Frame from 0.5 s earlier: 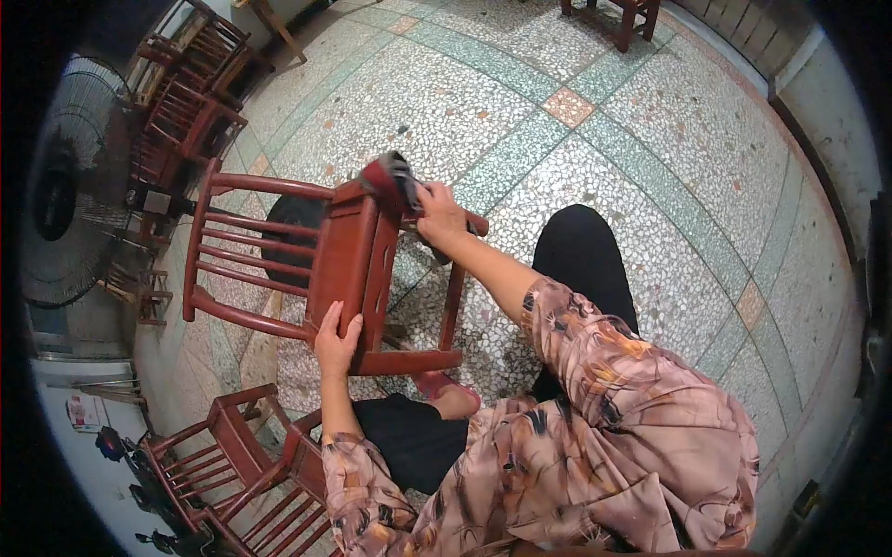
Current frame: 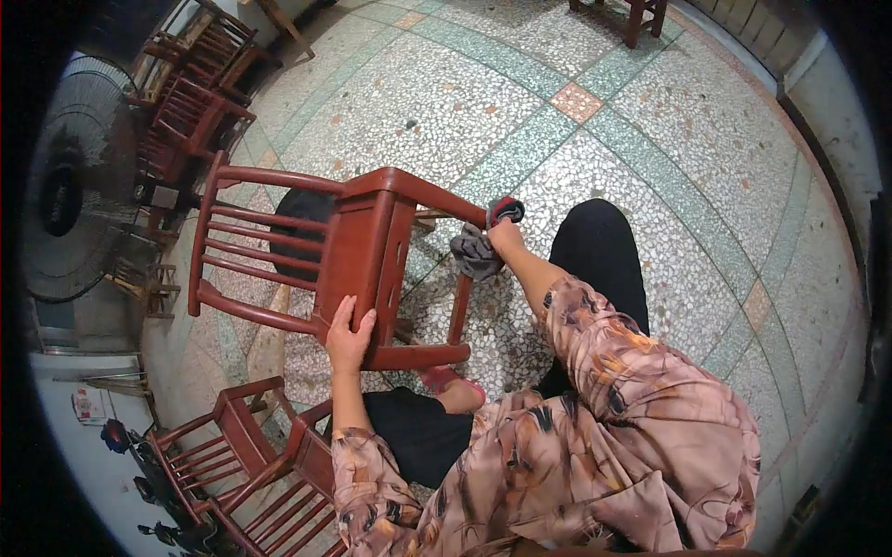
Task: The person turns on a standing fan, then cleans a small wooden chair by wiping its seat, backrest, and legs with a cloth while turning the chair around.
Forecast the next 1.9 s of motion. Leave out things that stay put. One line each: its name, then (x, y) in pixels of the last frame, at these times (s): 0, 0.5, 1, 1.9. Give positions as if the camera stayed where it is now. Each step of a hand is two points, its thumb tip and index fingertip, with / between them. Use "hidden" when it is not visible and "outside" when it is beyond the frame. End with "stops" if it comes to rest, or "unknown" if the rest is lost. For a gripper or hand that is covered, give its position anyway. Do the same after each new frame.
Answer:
gray and red cloth: (482, 244) (468, 278) (460, 194) (465, 332)
right hand: (491, 229)/(500, 224) (470, 259)/(479, 253) (458, 217)/(465, 194) (446, 320)/(435, 306)

